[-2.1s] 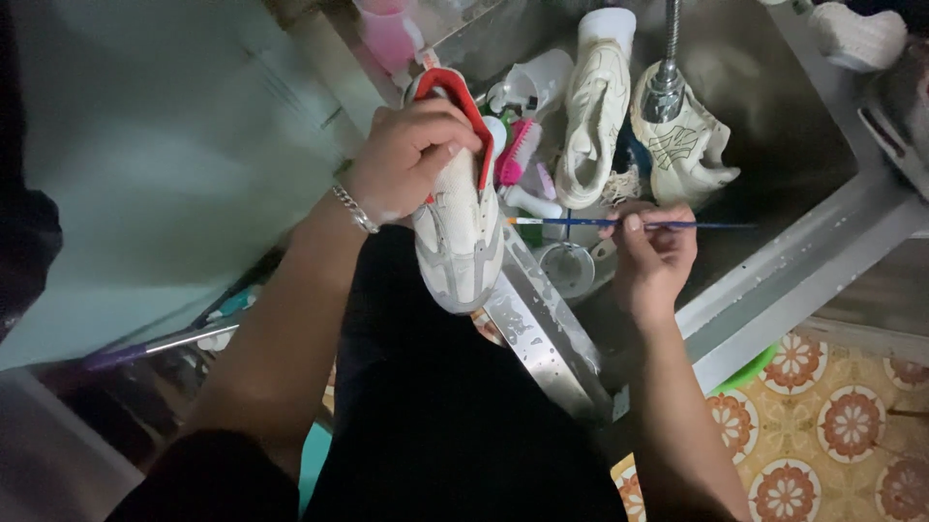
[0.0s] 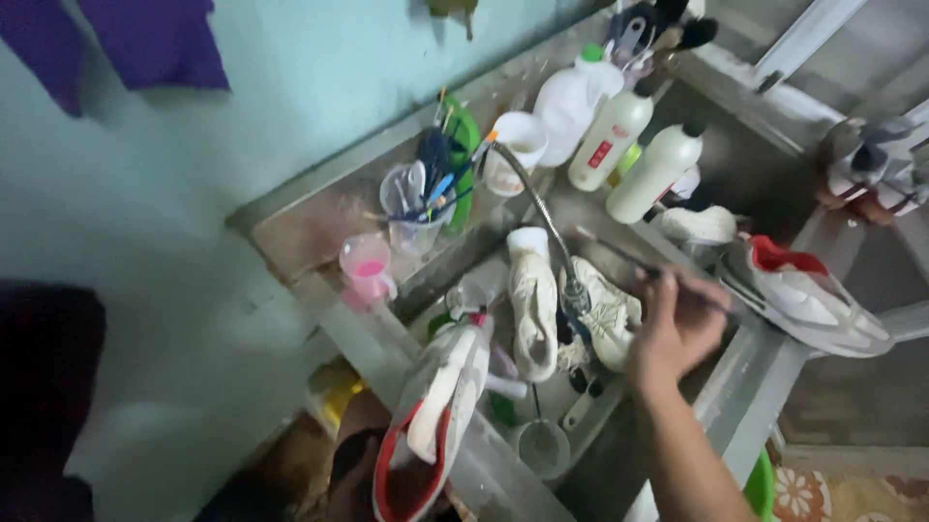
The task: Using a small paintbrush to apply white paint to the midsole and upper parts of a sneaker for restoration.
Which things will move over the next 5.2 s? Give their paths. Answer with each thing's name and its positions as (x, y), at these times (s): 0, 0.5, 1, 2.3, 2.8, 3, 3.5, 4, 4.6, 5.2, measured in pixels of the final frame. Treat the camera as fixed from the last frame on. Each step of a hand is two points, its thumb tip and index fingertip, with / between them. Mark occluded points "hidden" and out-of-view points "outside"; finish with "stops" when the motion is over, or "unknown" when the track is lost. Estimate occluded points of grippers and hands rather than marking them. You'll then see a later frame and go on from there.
white and grey sneaker with red lining: hidden hidden hidden (509, 457) (511, 458) (512, 452) (516, 454) (518, 446) (517, 447) (496, 401)
long blue paintbrush: (656, 273) (550, 134) (602, 150) (654, 471) (658, 472) (657, 479) (662, 478) (682, 448) (684, 431) (691, 286)
right hand: (665, 275)/(684, 281) (544, 136)/(548, 132) (606, 142)/(610, 144) (635, 464)/(666, 485) (633, 459)/(665, 479) (632, 468)/(664, 490) (639, 462)/(667, 489) (660, 429)/(703, 451) (641, 405)/(678, 421) (675, 270)/(702, 280)

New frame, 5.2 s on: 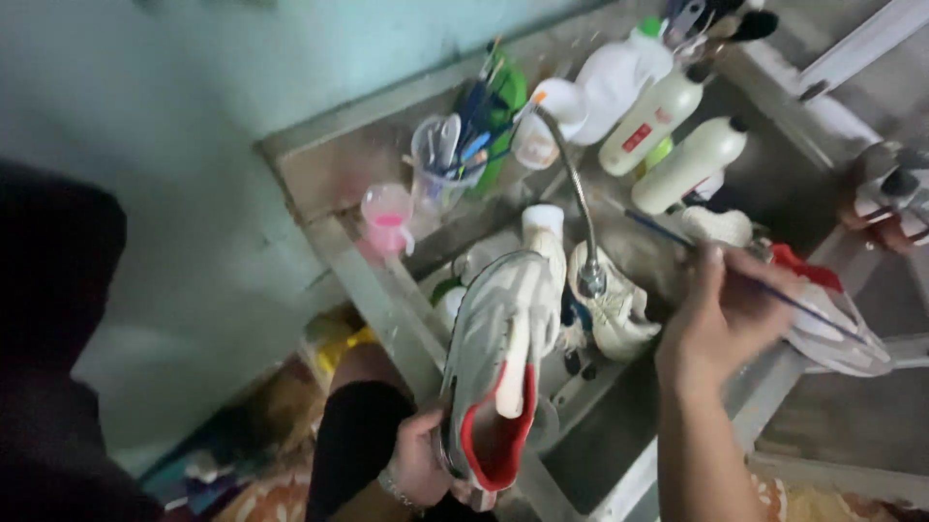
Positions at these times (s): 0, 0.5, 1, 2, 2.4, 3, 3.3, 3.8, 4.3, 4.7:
white and grey sneaker with red lining: (498, 362) (499, 334) (496, 330) (495, 329) (498, 327) (497, 328) (495, 327) (492, 332) (492, 348) (489, 337)
long blue paintbrush: (726, 267) (598, 110) (659, 123) (637, 279) (646, 285) (625, 306) (631, 310) (623, 315) (635, 132) (620, 104)
left hand: (445, 406)/(486, 407) (454, 362)/(478, 356) (448, 376)/(472, 372) (440, 365)/(477, 354) (436, 361)/(477, 350) (446, 353)/(481, 344) (443, 355)/(480, 343) (429, 370)/(467, 361) (461, 355)/(470, 350) (463, 383)/(464, 367)
right hand: (712, 249)/(739, 262) (592, 109)/(594, 108) (665, 115)/(674, 121) (640, 274)/(656, 281) (641, 282)/(660, 293) (611, 306)/(620, 313) (616, 308)/(624, 318) (607, 311)/(612, 319) (642, 141)/(653, 143) (616, 105)/(616, 100)

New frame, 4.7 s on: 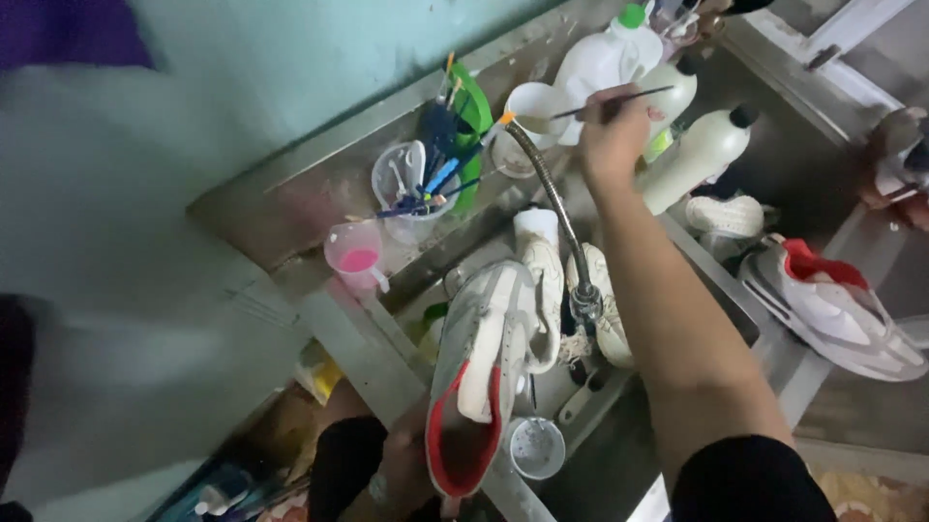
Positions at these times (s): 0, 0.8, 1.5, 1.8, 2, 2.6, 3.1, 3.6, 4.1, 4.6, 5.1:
long blue paintbrush: (602, 104) (684, 236) (637, 382) (644, 392) (637, 393) (634, 413) (639, 439) (630, 406) (629, 420) (684, 315) (576, 109)
left hand: (454, 425)/(454, 405) (419, 405)/(478, 401) (420, 402)/(485, 405) (420, 406)/(481, 400) (419, 405)/(481, 402) (420, 400)/(476, 404) (419, 396)/(473, 405) (420, 396)/(480, 405) (424, 392)/(481, 405) (421, 406)/(471, 396) (435, 411)/(451, 388)
right hand: (598, 105)/(597, 100) (695, 233)/(698, 245) (634, 373)/(653, 387) (639, 382)/(658, 397) (629, 382)/(646, 399) (623, 395)/(632, 411) (631, 423)/(642, 440) (633, 394)/(651, 411) (632, 402)/(652, 421) (680, 306)/(694, 323) (563, 118)/(561, 117)

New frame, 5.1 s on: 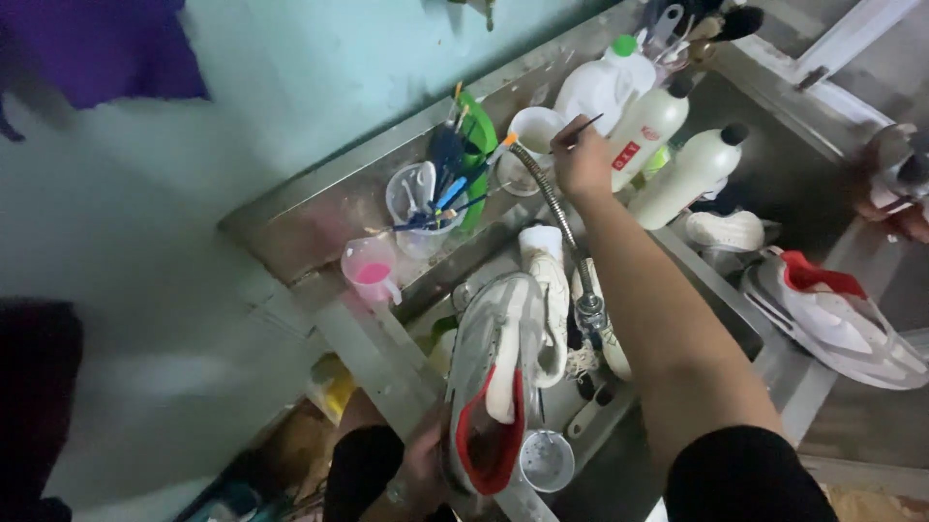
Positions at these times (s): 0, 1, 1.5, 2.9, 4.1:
long blue paintbrush: (573, 133) (626, 312) (632, 325) (626, 150) (631, 318)
left hand: (443, 425)/(458, 403) (439, 415)/(473, 398) (439, 414)/(475, 401) (457, 430)/(468, 411) (461, 421)/(480, 399)
right hand: (561, 142)/(560, 141) (639, 305)/(653, 318) (631, 319)/(649, 329) (630, 139)/(644, 144) (621, 311)/(643, 317)

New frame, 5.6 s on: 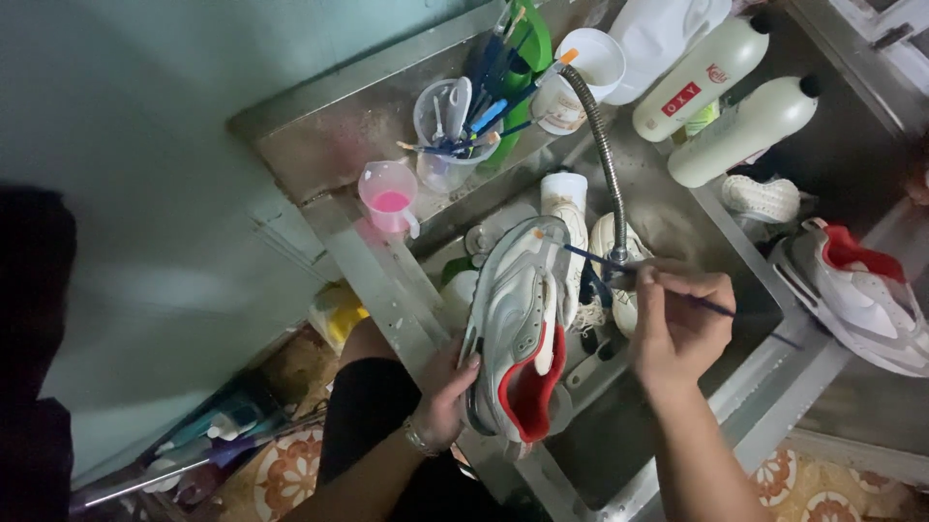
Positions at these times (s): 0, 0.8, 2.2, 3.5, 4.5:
white and grey sneaker with red lining: (520, 326) (520, 315) (497, 309) (496, 312) (512, 334)
long blue paintbrush: (665, 287) (643, 62) (644, 508) (595, 363) (730, 488)
left hand: (481, 379)/(485, 360) (488, 351)/(495, 342) (453, 330)/(460, 308) (457, 313)/(468, 304) (471, 347)/(513, 339)
right hand: (647, 276)/(663, 288) (624, 70)/(623, 66) (635, 494)/outside (508, 407)/(503, 370) (755, 510)/(767, 479)

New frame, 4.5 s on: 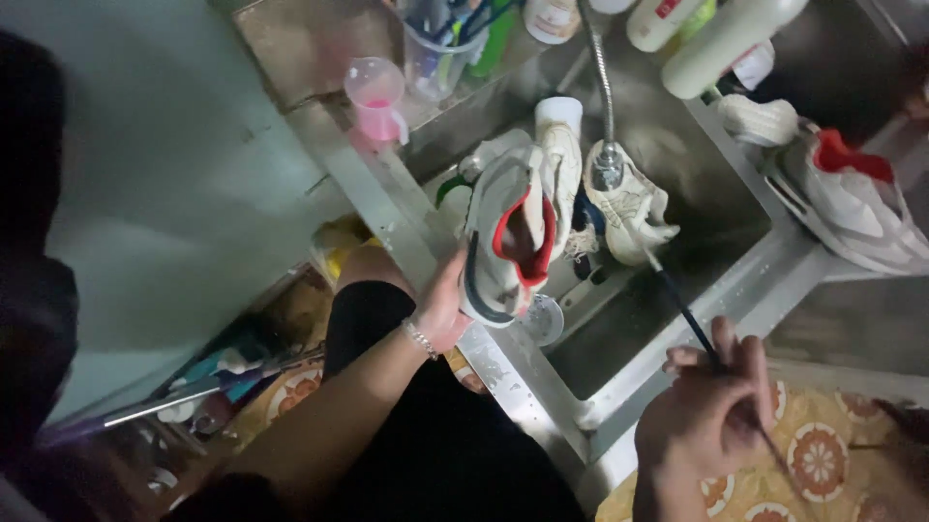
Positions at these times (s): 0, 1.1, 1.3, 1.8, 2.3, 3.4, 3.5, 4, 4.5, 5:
white and grey sneaker with red lining: (508, 232) (557, 281) (556, 283) (558, 287) (561, 292) (556, 290) (555, 288) (502, 250) stops
long blue paintbrush: (714, 355) (696, 394) (716, 409) (754, 435) (735, 421) (722, 402) (721, 397) (756, 155) outside (734, 11)
left hand: (468, 242)/(510, 241) (509, 277)/(569, 305) (511, 280)/(568, 308) (514, 282)/(573, 315) (510, 284)/(567, 310) (509, 283)/(567, 312) (507, 282)/(565, 309) (464, 253)/(515, 264) (480, 263)/(469, 254) (468, 247)/(510, 244)
right hand: (737, 372)/(750, 342) (704, 387)/(727, 402) (706, 398)/(738, 415) (727, 417)/(764, 447) (724, 412)/(756, 427) (708, 387)/(739, 409) (707, 381)/(736, 401) (759, 141)/(771, 168) outside outside/(725, 6)

